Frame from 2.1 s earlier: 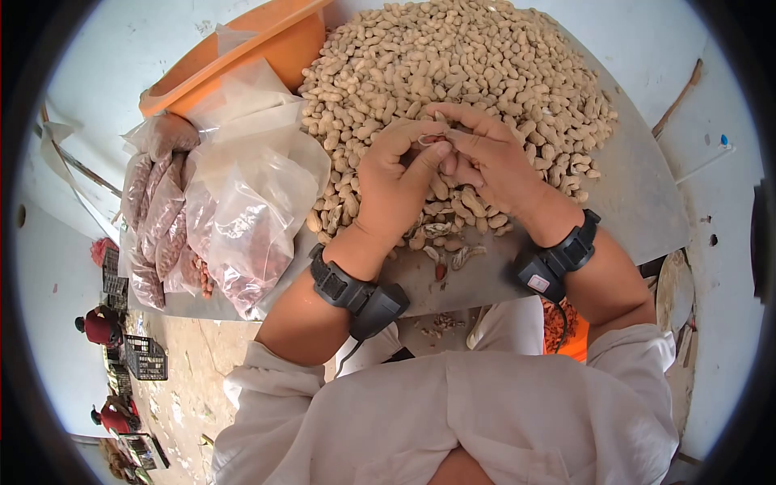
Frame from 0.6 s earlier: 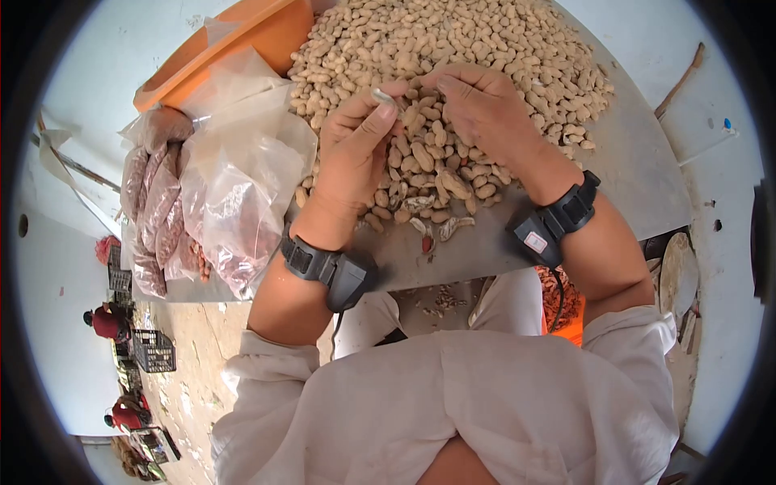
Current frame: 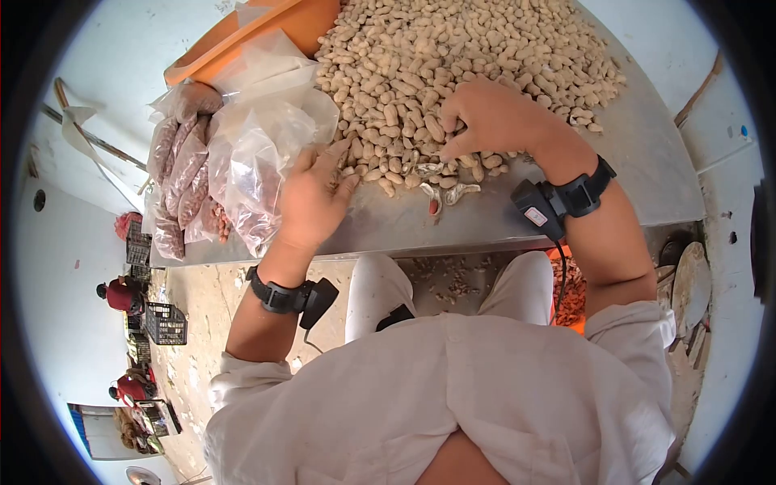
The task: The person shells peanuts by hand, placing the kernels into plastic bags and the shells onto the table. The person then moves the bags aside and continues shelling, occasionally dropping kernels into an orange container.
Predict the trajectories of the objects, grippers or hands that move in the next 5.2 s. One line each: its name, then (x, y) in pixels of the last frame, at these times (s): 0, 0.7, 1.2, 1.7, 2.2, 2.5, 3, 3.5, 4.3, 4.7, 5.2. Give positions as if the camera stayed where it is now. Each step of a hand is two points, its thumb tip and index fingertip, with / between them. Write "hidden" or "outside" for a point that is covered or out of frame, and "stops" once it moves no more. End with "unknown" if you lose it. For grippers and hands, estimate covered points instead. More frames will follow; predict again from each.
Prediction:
red peanut kernel: (434, 207) (428, 202) (405, 192) hidden hidden hidden hidden hidden hidden hidden hidden
left hand: (351, 175)/(348, 148) (436, 209)/(438, 192) (414, 200)/(418, 176) (407, 193)/(406, 177) (413, 193)/(405, 185) (415, 193)/(403, 189) (418, 196)/(402, 193) (397, 173)/(404, 171) (367, 150)/(385, 145) (334, 156)/(345, 170) (333, 163)/(352, 175)
right hand: (451, 154)/(459, 131) (513, 142)/(521, 135) (493, 149)/(477, 130) (475, 152)/(472, 145) (464, 151)/(466, 145) (458, 149)/(472, 140) (464, 148)/(472, 139) (458, 141)/(473, 133) (352, 177)/(361, 170) (482, 132)/(484, 128) (482, 138)/(482, 130)

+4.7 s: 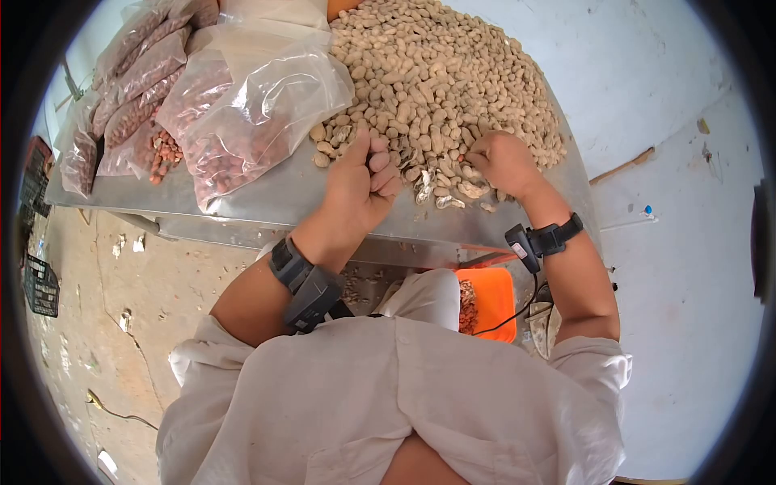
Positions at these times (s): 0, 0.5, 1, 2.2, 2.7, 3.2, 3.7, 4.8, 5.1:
left hand: (363, 127)/(377, 144) (368, 132)/(386, 151) (373, 134)/(399, 150) (400, 161)/(415, 146) (399, 160)/(416, 152) stops
right hand: (477, 158)/(477, 156) (469, 162)/(468, 156) (461, 145)/(467, 145) (468, 160)/(467, 155) (472, 164)/(472, 160) (450, 163)/(453, 143) (445, 167)/(451, 139) (449, 169)/(452, 156) (450, 168)/(453, 153)

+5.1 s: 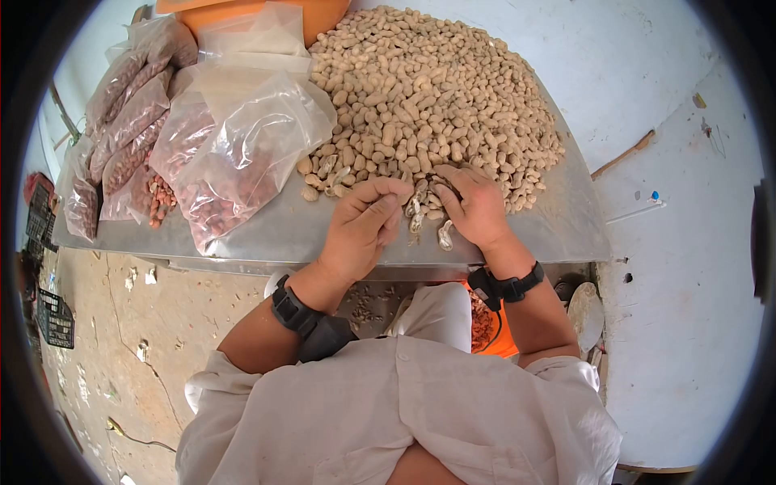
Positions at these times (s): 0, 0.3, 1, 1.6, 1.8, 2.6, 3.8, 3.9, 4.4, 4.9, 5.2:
clear plastic bag partly filled with peanut kernels: (242, 161) (242, 161) (242, 161) (242, 161) (242, 161) (242, 161) (242, 161) (242, 161) (242, 161) (259, 176) (258, 178)
right hand: (440, 188)/(441, 172) (437, 197)/(435, 181) (438, 196)/(440, 184) (439, 196)/(440, 184) (438, 195)/(441, 185) (442, 194)/(444, 184) (445, 193)/(446, 186) (446, 193)/(447, 186) (449, 195)/(450, 188) stops

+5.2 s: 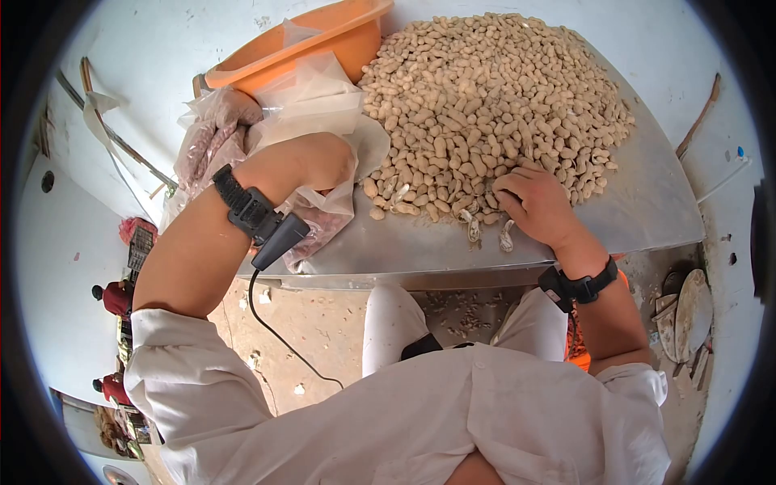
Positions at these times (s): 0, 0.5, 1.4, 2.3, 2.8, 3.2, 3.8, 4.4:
clear plastic bag partly filled with peanut kernels: (323, 209) (318, 206) (295, 176) (291, 184) (264, 195) (264, 192) (263, 183) (261, 180)
left hand: (340, 178)/(333, 175) (342, 176)/(324, 175) (273, 111)/(270, 126) (228, 159)/(244, 153) (203, 135)/(210, 132) (200, 132)/(210, 120) (202, 164)/(208, 140) (301, 227)/(304, 220)

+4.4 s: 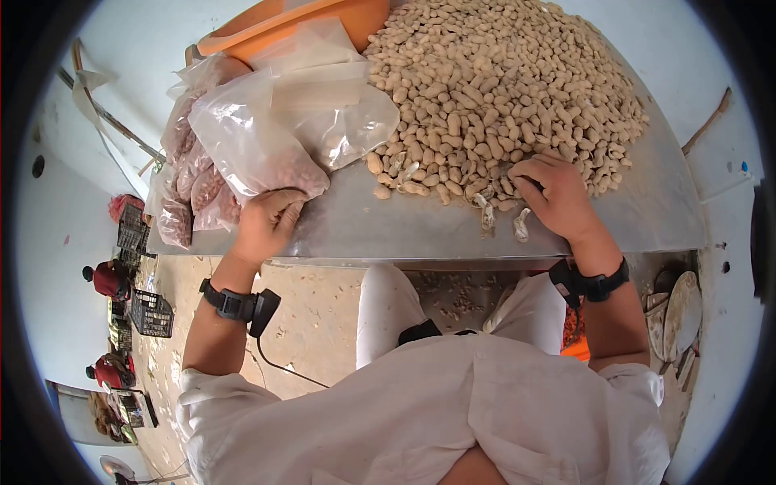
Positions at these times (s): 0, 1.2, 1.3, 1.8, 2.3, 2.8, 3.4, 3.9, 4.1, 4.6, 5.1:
bunch of empty peanut shells: (504, 218) (504, 218) (504, 218) (504, 218) (504, 218) (504, 218) (493, 205) (503, 196) (524, 190) (517, 213) (489, 213)
left hand: (298, 205)/(301, 197) (291, 225)/(296, 212) (308, 228)/(314, 215) (455, 134)/(470, 120) (445, 119)/(454, 105) (445, 118)/(450, 107) (442, 115)/(445, 110) (437, 113)/(441, 107) stops
right hand: (521, 182)/(520, 174) (521, 180)/(520, 174) (522, 180)/(520, 174) (531, 168)/(527, 159) (528, 167)/(522, 157) (494, 228)/(481, 194) (478, 221)/(468, 187) (484, 200)/(478, 192) (505, 196)/(500, 186) (507, 222)/(498, 205) (479, 216)/(457, 196)

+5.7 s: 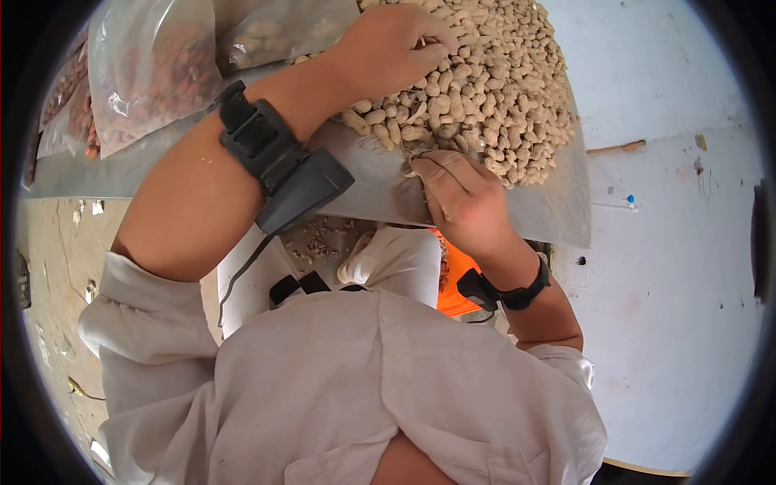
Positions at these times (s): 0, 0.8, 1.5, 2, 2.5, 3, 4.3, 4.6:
bunch of empty peanut shells: (416, 170) (578, 238) hidden hidden hidden hidden hidden hidden
left hand: (447, 48)/(447, 45) (443, 52)/(450, 52) (432, 51)/(436, 44) (434, 49)/(440, 42) (437, 52)/(445, 45) (470, 62)/(469, 50) (489, 92)/(485, 81) (469, 111)/(469, 112)
right hand: (433, 185)/(421, 162) (577, 241)/(578, 233) (540, 276)/(546, 271) (574, 172)/(579, 157) (494, 110)/(496, 97) (482, 65)/(489, 40) (509, 77)/(482, 48) (460, 92)/(458, 68)

